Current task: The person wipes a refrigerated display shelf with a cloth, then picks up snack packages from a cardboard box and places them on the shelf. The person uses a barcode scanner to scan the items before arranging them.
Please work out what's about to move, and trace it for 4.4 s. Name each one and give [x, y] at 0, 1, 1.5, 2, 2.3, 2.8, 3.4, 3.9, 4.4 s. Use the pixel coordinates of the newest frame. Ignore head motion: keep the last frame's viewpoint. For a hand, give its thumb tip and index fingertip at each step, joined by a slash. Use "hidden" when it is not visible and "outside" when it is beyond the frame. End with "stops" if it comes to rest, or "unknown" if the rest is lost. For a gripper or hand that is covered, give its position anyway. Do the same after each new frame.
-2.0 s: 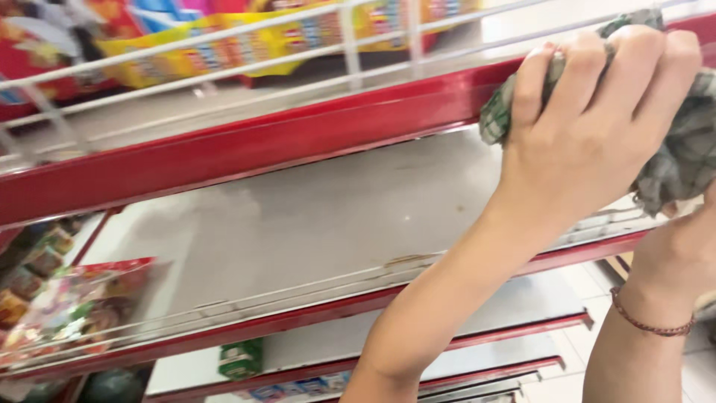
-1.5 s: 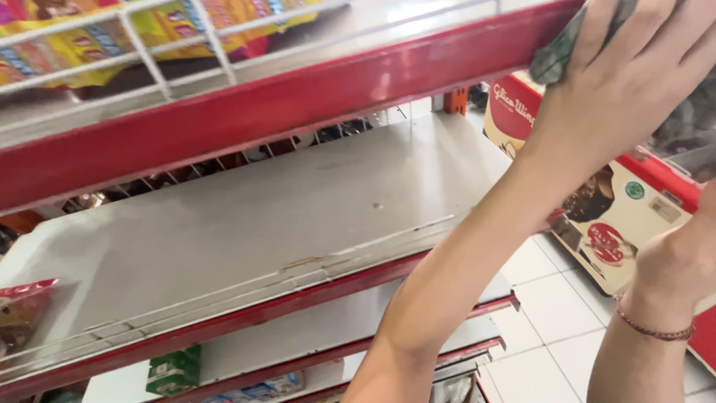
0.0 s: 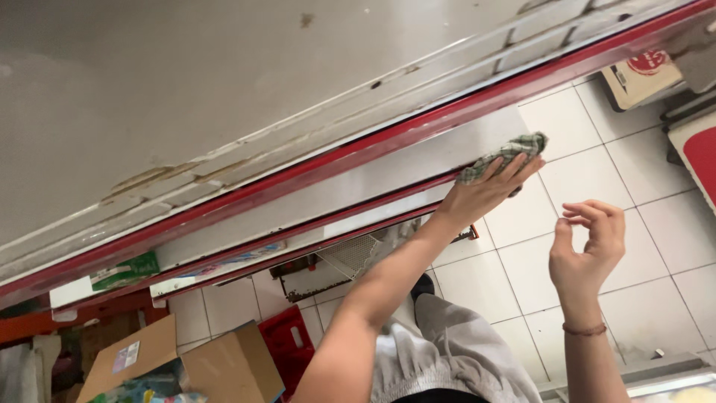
green checked cloth: [506, 159] [206, 288] [128, 320] [148, 331] [154, 331] [191, 317] [184, 315] [143, 323] [252, 272]
left hand: [506, 177]/[541, 157] [212, 305]/[220, 285] [143, 332]/[137, 312] [177, 347]/[156, 327] [173, 337]/[151, 316] [198, 326]/[188, 305] [196, 323]/[182, 302] [163, 333]/[140, 311] [265, 275]/[253, 258]
right hand: [563, 218]/[563, 210] [266, 321]/[256, 315] [214, 333]/[202, 320] [213, 330]/[201, 302] [220, 326]/[203, 303] [231, 323]/[214, 301] [230, 323]/[211, 300] [207, 321]/[185, 302] [285, 290]/[268, 272]

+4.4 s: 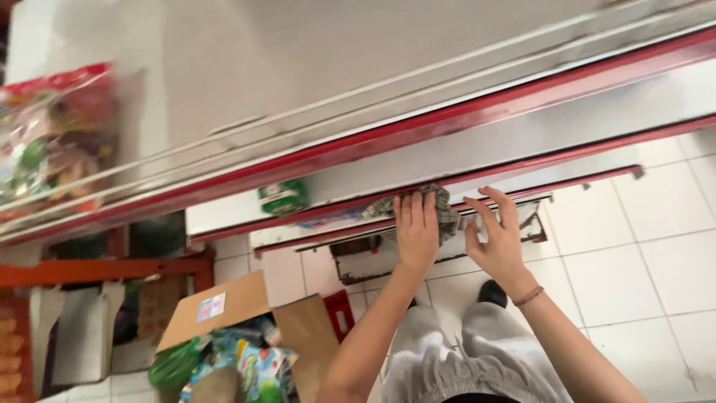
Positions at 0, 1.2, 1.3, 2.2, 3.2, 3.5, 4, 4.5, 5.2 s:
green checked cloth: [423, 207] [666, 155] [602, 158] [702, 110] [460, 263] [444, 307] [352, 336] [297, 348] [193, 351]
brown folded cloth: [215, 388] [215, 388] [215, 388] [215, 388] [215, 388] [215, 388] [215, 388] [220, 398] outside
left hand: [432, 213]/[430, 192] [674, 177]/[709, 152] [624, 182]/[633, 144] [714, 123]/outside [479, 271]/[442, 241] [456, 330]/[416, 318] [337, 393]/[296, 378] [232, 400]/outside outside
right hand: [473, 224]/[467, 200] outside outside [714, 208]/outside [493, 264]/[471, 243] [454, 266]/[422, 284] [345, 335]/[341, 328] [292, 354]/[289, 337] [204, 368]/[191, 338]

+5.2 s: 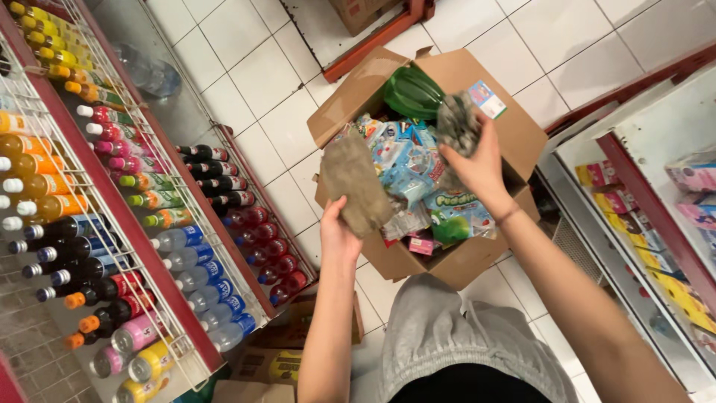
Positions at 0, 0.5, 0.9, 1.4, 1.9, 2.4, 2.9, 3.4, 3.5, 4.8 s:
green checked cloth: [459, 125] [413, 133] [421, 131] stops
brown folded cloth: [355, 181] [350, 186] [375, 190] [395, 191] [507, 228] [506, 267] [476, 289] [530, 264] [544, 259] [473, 202]
blue Inaco pudding bag: [459, 213] [459, 213] [456, 202] [472, 222] [524, 259] [541, 213] [532, 242] [577, 207] [582, 196] [638, 142]
left hand: [343, 198]/[342, 184] [332, 197]/[347, 188] [350, 197]/[364, 187] [375, 203]/[374, 194] [506, 274]/[528, 222] [489, 303]/[511, 270] [478, 281]/[473, 245] [522, 292]/[550, 277] [531, 292]/[566, 274] [503, 233]/[476, 194]
right hand: [444, 148]/[473, 114] [424, 146]/[423, 114] [466, 207]/[484, 180] [478, 218]/[485, 215] [515, 244]/[508, 223] [606, 222]/[581, 178] [578, 238]/[570, 183] [675, 242]/[575, 192] [648, 221]/[571, 187] outside/[671, 89]

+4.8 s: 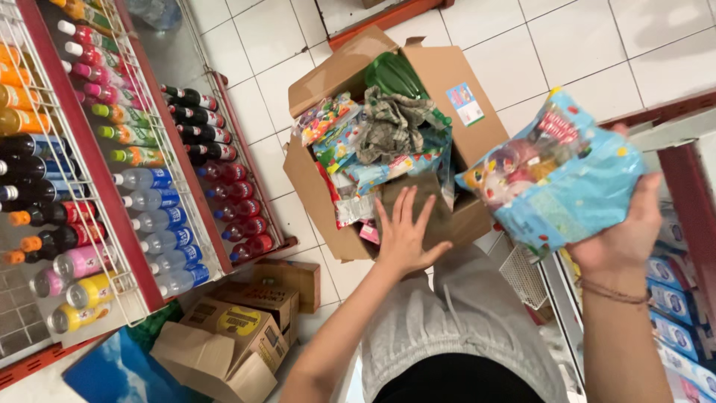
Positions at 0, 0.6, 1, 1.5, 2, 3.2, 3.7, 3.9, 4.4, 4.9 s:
green checked cloth: [392, 125] [428, 156] [463, 208] [464, 216] [417, 220] [368, 206] [366, 175] [357, 158] [373, 175] [373, 175]
blue Inaco pudding bag: [554, 174] [530, 196] [493, 189] [498, 181] [478, 204] [445, 226] [476, 139] [480, 132] [398, 138] [427, 163]
left hand: [443, 240]/[425, 196] [415, 176]/[416, 153] [479, 241]/[494, 205] [457, 249]/[470, 228] [450, 257]/[436, 215] [378, 231]/[394, 208] [382, 195]/[393, 176] [406, 188]/[401, 162] [407, 175]/[385, 150] [380, 166]/[397, 136]
right hand: [660, 170]/[609, 129] [585, 188]/[540, 169] [528, 198]/[479, 186] [570, 178]/[523, 146] [541, 210]/[517, 168] [441, 221]/[427, 197] [546, 128]/[512, 99] [536, 121]/[505, 97] [433, 184]/[453, 121] [434, 203]/[452, 156]

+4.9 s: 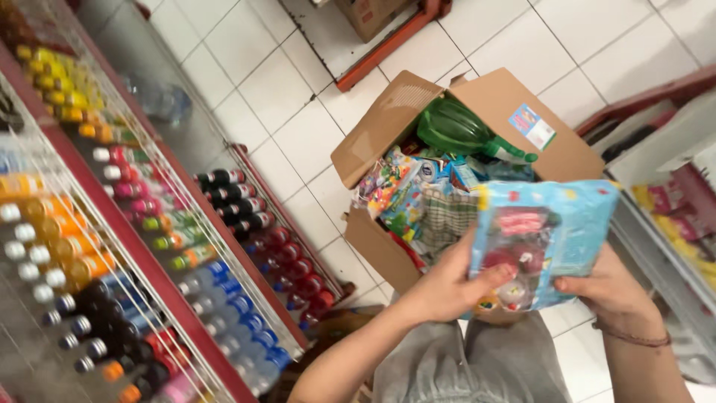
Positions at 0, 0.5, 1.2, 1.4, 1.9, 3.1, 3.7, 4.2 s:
blue Inaco pudding bag: [539, 244] [621, 279] [631, 298] [635, 300] [574, 265] [539, 245] [608, 300] outside
green spray bottle: [461, 129] [464, 137] [524, 193] [466, 211] stops
black barcode scanner: hidden hidden hidden hidden hidden [433, 149] [504, 297] [500, 333]
left hand: [503, 273]/[501, 226] [502, 173]/[539, 150] [515, 221]/[545, 215] [472, 143]/[472, 138] [447, 159]/[474, 137] [395, 165]/[399, 159] [453, 354]/[489, 272] [472, 386]/[488, 365]
right hand: [557, 284]/[548, 216] [595, 310]/[625, 278] [615, 334]/[636, 319] [612, 330]/[634, 311] [561, 290]/[574, 267] [528, 267]/[549, 242] [587, 322]/[618, 300] outside

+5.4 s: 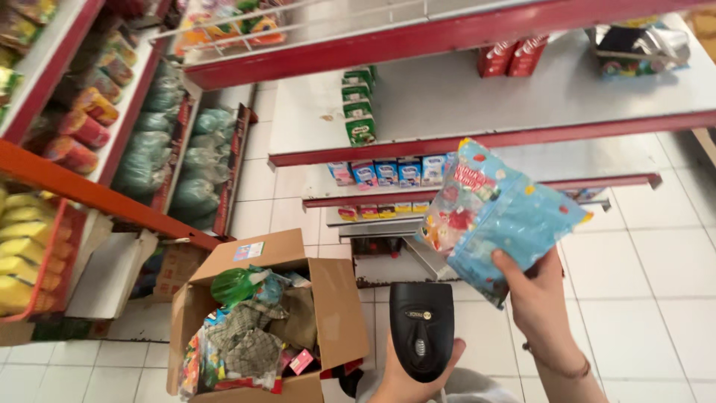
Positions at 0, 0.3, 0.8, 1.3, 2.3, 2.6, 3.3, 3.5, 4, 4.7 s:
blue Inaco pudding bag: [503, 218] [489, 218] [426, 232] [466, 228] outside outside outside outside outside outside
black barcode scanner: [422, 328] [472, 326] [437, 325] [405, 320] [223, 53] [240, 39] [256, 5] outside [284, 20] [259, 107]
left hand: [465, 348]/[438, 309] [473, 320]/[452, 271] [452, 315]/[416, 263] [449, 323]/[431, 274] [261, 81]/outside [243, 77]/outside [264, 49]/outside [273, 33]/outside [276, 63]/[283, 19] [277, 134]/[256, 88]
right hand: [500, 252]/[518, 226] [513, 277]/[510, 238] [491, 273]/[490, 235] [486, 250]/[486, 199] [349, 3]/outside [377, 23]/outside [373, 0]/outside outside [384, 8]/[393, 8] [411, 27]/[415, 15]

